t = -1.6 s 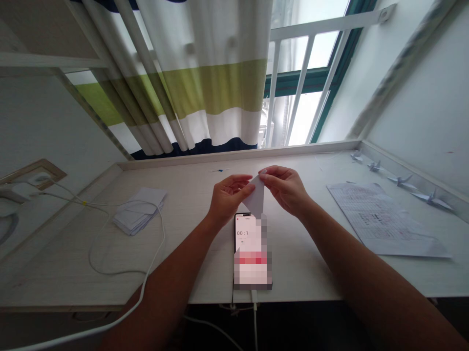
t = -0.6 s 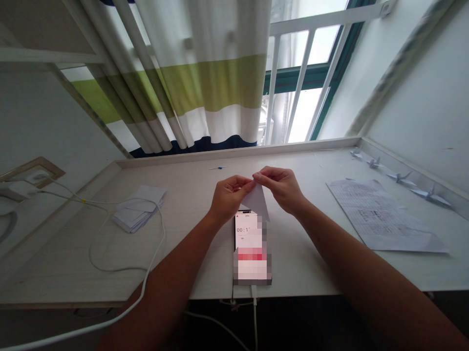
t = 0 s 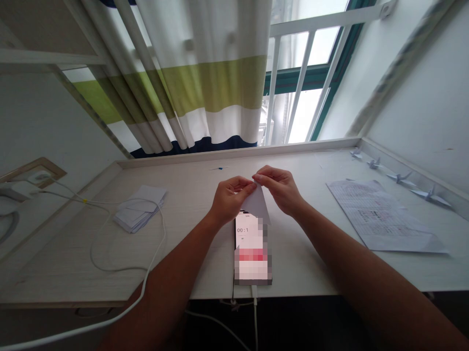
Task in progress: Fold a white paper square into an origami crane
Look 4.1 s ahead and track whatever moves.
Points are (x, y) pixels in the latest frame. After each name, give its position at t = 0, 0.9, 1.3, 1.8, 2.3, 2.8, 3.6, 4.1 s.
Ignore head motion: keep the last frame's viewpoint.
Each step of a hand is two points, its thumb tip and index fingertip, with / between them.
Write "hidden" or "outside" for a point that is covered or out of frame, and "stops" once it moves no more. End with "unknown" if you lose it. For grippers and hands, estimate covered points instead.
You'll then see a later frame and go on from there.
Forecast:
white folded origami paper: (256, 202) (265, 192) (264, 190) (265, 188) (266, 189) (257, 189) (251, 185) (251, 186)
left hand: (257, 185)/(256, 187) (260, 187)/(259, 190) (258, 185)/(256, 189) (260, 191)/(255, 197) (256, 191)/(253, 197) (248, 189)/(246, 193) (246, 178)/(242, 177) (247, 178)/(242, 172)
right hand: (254, 176)/(254, 181) (264, 165)/(264, 171) (258, 173)/(260, 179) (287, 151)/(287, 159) (260, 174)/(262, 179) (259, 174)/(257, 176) (256, 176)/(258, 169) (256, 179)/(258, 166)

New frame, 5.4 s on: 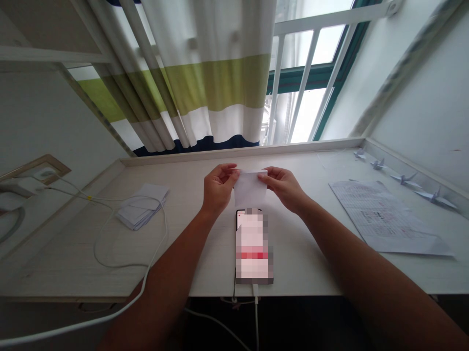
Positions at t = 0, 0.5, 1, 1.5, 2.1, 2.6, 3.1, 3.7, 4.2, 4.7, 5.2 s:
left hand: (243, 171)/(237, 166) (246, 171)/(242, 172) (247, 173)/(243, 171) (245, 177)/(246, 174) (250, 181)/(248, 176) (252, 181)/(249, 175) (251, 180)/(249, 179) (253, 184)/(255, 181) (246, 176)/(246, 176) (252, 182)/(251, 181) (251, 181)/(251, 175)
right hand: (256, 175)/(258, 175) (258, 174)/(259, 172) (261, 173)/(261, 170) (263, 173)/(263, 173) (261, 175)/(261, 175) (257, 179)/(265, 172) (259, 175)/(265, 167) (254, 182)/(253, 182) (269, 166)/(269, 166) (257, 178)/(257, 180) (259, 177)/(258, 176)

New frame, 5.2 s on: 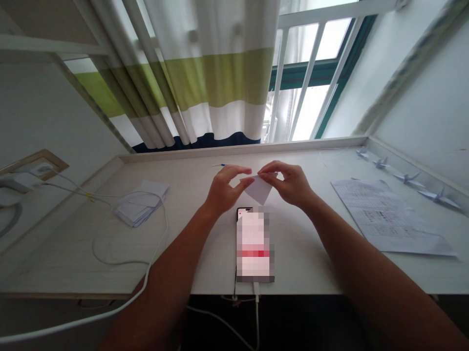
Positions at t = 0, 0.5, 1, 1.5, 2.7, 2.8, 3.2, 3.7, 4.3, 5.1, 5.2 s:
white folded origami paper: (259, 189) (259, 194) (250, 184) (253, 192) (257, 194) (259, 192) (255, 194) (240, 183) (256, 189) (242, 184) (241, 182)
left hand: (252, 179)/(252, 172) (255, 183)/(258, 183) (243, 175)/(243, 178) (251, 181)/(254, 180) (249, 185)/(249, 187) (242, 182)/(242, 185) (251, 184)/(253, 182) (234, 176)/(235, 180) (240, 179)/(239, 182) (238, 174)/(238, 179) (235, 172)/(235, 176)
right hand: (261, 174)/(260, 174) (259, 182)/(259, 184) (274, 174)/(275, 177) (257, 182)/(256, 185) (259, 185)/(259, 190) (264, 182)/(265, 188) (259, 184)/(259, 190) (280, 169)/(280, 174) (264, 180)/(263, 185) (280, 168)/(280, 175) (280, 165)/(278, 169)

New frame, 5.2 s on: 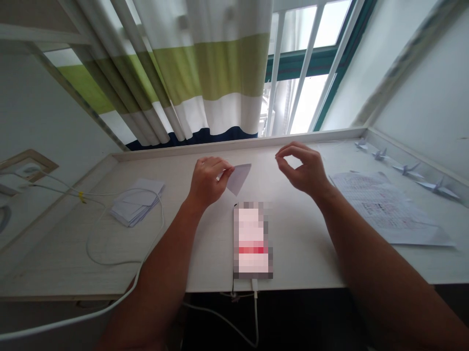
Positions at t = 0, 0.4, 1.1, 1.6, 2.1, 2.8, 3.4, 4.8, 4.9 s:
white folded origami paper: (237, 177) (253, 189) (251, 185) (257, 183) (252, 183) (246, 181) (247, 205) (238, 218) (237, 219)
left hand: (232, 168)/(232, 172) (251, 179)/(252, 180) (245, 177)/(246, 178) (247, 182)/(244, 160) (247, 175)/(245, 161) (249, 171)/(244, 165) (251, 199)/(250, 198) (246, 201)/(241, 204) (246, 202)/(240, 204)
right hand: (278, 159)/(275, 163) (255, 178)/(254, 181) (256, 176)/(255, 179) (265, 166)/(262, 164) (258, 171)/(254, 162) (252, 172)/(253, 177) (250, 192)/(254, 197) (243, 200)/(250, 207) (243, 200)/(249, 207)

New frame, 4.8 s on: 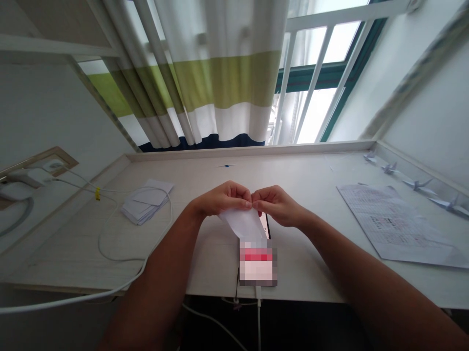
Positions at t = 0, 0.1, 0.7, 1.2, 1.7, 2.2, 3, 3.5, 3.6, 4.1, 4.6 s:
left hand: (253, 207)/(248, 209) (253, 207)/(247, 209) (253, 206)/(247, 207) (253, 202)/(248, 204) (253, 206)/(248, 209) (252, 211)/(248, 213) (253, 213)/(248, 216) (253, 209)/(248, 212) (253, 209)/(249, 212) (251, 213)/(244, 217) (253, 217)/(247, 219)
right hand: (250, 206)/(257, 213) (250, 206)/(255, 213) (251, 203)/(256, 213) (252, 199)/(256, 210) (252, 206)/(256, 213) (251, 210)/(257, 218) (252, 208)/(256, 216) (252, 204)/(259, 212) (252, 204)/(259, 212) (253, 209)/(259, 219) (251, 216)/(257, 222)

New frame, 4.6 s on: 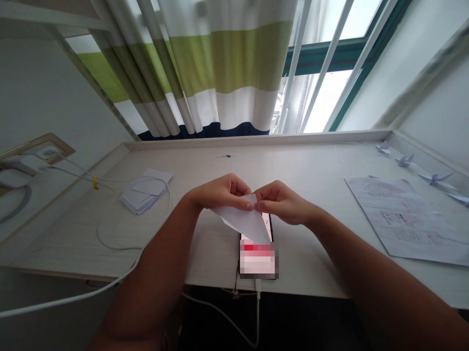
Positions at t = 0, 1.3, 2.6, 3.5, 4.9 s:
white folded origami paper: (245, 217) (243, 211) (248, 162) stops
left hand: (255, 210)/(249, 212) (252, 202)/(247, 205) (267, 166)/(262, 164) (267, 168)/(256, 158) (264, 167)/(255, 160)
right hand: (253, 209)/(259, 215) (251, 201)/(260, 212) (267, 168)/(267, 175) stops

